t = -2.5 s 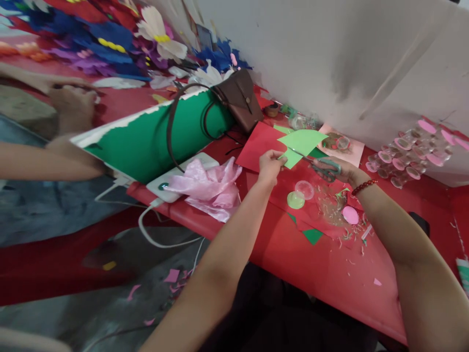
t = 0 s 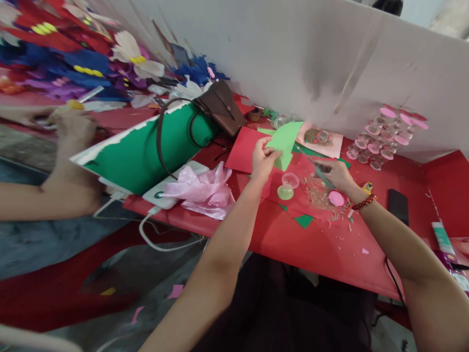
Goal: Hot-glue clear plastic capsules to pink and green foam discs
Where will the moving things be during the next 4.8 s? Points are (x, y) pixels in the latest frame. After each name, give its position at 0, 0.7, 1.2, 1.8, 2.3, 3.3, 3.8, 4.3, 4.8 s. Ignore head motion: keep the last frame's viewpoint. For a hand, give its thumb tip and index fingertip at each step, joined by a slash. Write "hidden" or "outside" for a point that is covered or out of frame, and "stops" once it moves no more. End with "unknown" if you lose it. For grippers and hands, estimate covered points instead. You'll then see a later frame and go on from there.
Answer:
small light green foam square: (283, 161) (275, 160) (266, 173) stops
clear plastic capsule with green disc: (287, 187) (287, 187) (287, 187) (298, 180) (308, 172) (329, 173) (331, 173) (334, 173) (339, 176)
yellow hot glue gun: (367, 189) (367, 189) (367, 189) (367, 189) (367, 189) (435, 167) (386, 187) stops
left hand: (281, 152)/(273, 140) (267, 158)/(268, 152) (264, 150)/(262, 150) unknown
right hand: (310, 171)/(310, 170) (336, 180)/(331, 182) (350, 203)/(343, 200) (363, 225)/(359, 219) (375, 214)/(372, 208) (410, 173)/(404, 184) (376, 187)/(367, 191) (384, 189)/(365, 193) (396, 192)/(365, 195)

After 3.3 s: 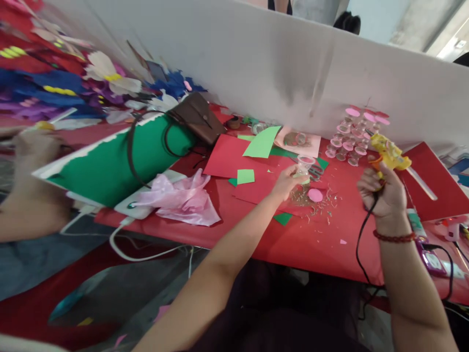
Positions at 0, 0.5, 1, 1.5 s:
yellow hot glue gun: (388, 154) (358, 179) (354, 178) (353, 179)
right hand: (370, 162)/(367, 173) (347, 179)/(342, 185) (351, 180)/(339, 186) (360, 181)/(339, 188)

